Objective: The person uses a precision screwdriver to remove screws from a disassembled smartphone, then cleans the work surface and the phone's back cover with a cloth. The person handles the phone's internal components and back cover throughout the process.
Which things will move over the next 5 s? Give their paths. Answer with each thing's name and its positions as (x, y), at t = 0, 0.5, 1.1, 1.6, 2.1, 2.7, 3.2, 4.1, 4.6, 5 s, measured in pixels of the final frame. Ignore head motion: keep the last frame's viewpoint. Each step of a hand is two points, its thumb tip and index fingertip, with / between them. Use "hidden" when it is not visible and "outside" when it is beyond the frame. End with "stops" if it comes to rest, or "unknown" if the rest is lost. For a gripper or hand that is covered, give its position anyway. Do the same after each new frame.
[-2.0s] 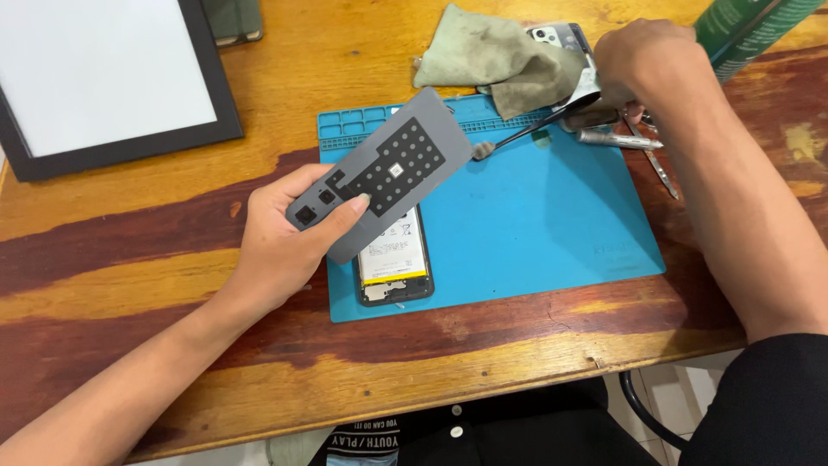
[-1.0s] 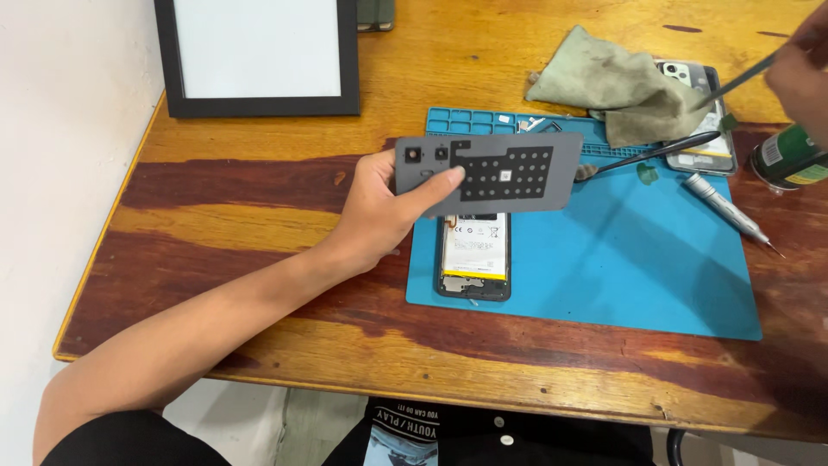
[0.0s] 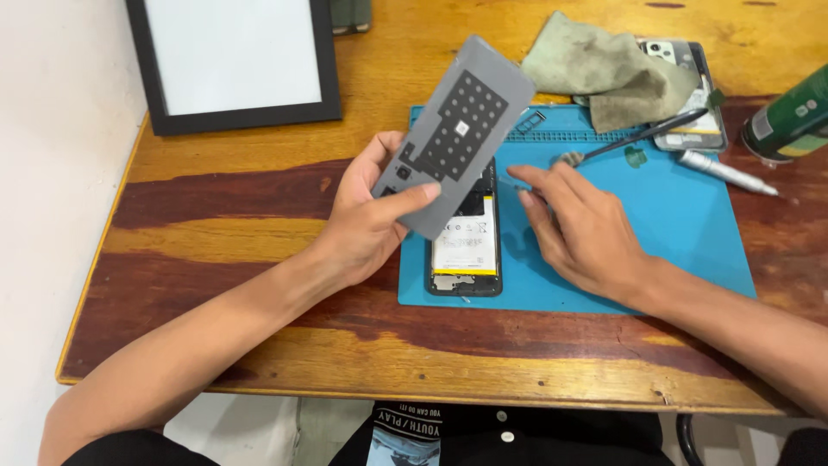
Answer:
gray phone back cover: (454, 136) (457, 253) (450, 233) (454, 252) (456, 255) (459, 262) (456, 265) (460, 264) (452, 278) (448, 286)
thin metal pry tool: (524, 189) (503, 221) (487, 211) (489, 218) (490, 220) (489, 215) (491, 217) (492, 214) (501, 220) (508, 232)
left hand: (435, 188)/(417, 145) (463, 223)/(471, 207) (453, 203)/(460, 177) (460, 202)/(464, 204) (458, 205)/(462, 210) (465, 214)/(472, 191) (467, 221)/(474, 187) (463, 203)/(479, 181) (468, 212)/(478, 210) (469, 217)/(475, 217)
right hand: (523, 198)/(515, 168) (504, 231)/(490, 192) (510, 249)/(472, 194) (508, 260)/(473, 200) (501, 256)/(469, 198) (498, 253)/(470, 190) (501, 251)/(470, 192) (498, 224)/(483, 190) (490, 216)/(500, 236) (483, 215)/(510, 246)

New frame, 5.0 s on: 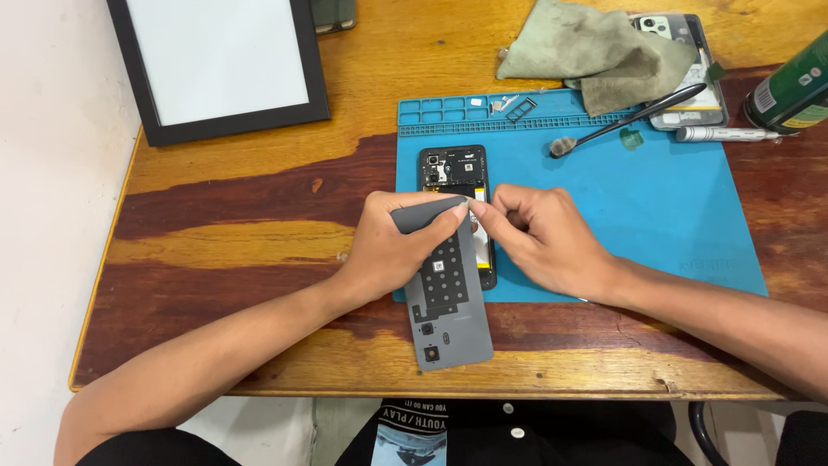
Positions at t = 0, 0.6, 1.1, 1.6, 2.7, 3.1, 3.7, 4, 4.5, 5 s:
left hand: (460, 211)/(469, 210) (460, 220)/(470, 215) (461, 218)/(473, 213) (459, 218)/(472, 212) (459, 217)/(470, 213) (458, 219)/(473, 213) (458, 218)/(472, 213) (459, 219)/(472, 213) (463, 230)/(474, 233) (457, 217)/(445, 201)
right hand: (477, 208)/(507, 238) (476, 212)/(477, 223) (475, 213)/(480, 230) (477, 215)/(481, 230) (476, 216)/(480, 230) (475, 216)/(482, 231) (476, 213)/(480, 226) (477, 214)/(489, 230) (477, 218)/(486, 238) (499, 197)/(491, 218)

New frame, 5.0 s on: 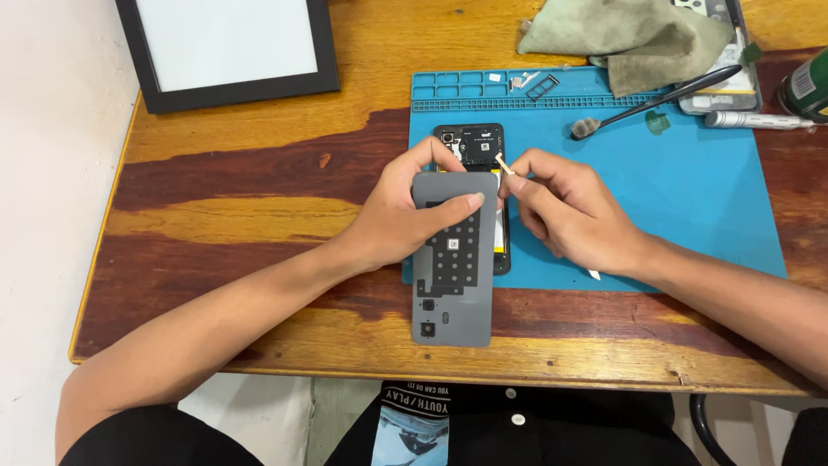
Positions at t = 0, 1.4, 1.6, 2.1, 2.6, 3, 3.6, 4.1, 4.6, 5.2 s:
gray phone back cover: (454, 259) (455, 264) (457, 263) (456, 265) (454, 267) (454, 265) (452, 221) (463, 225) (465, 230) (463, 235)
thin metal pry tool: (524, 190) (520, 203) (523, 200) (522, 201) (521, 202) (523, 204) (502, 201) (505, 189) (502, 193) (501, 198)
left hand: (474, 199)/(461, 183) (474, 189)/(483, 183) (474, 190)/(483, 184) (476, 191)/(485, 184) (474, 194)/(483, 185) (471, 193)/(481, 182) (441, 145)/(451, 135) (465, 177)/(467, 160) (469, 180)/(466, 171) (468, 184)/(466, 176)
right hand: (518, 180)/(508, 202) (489, 221)/(489, 220) (489, 222)/(490, 222) (489, 222)/(490, 222) (489, 223)/(489, 224) (488, 222)/(487, 221) (496, 200)/(480, 218) (497, 194)/(486, 206) (496, 195)/(493, 208) (496, 196)/(499, 217)

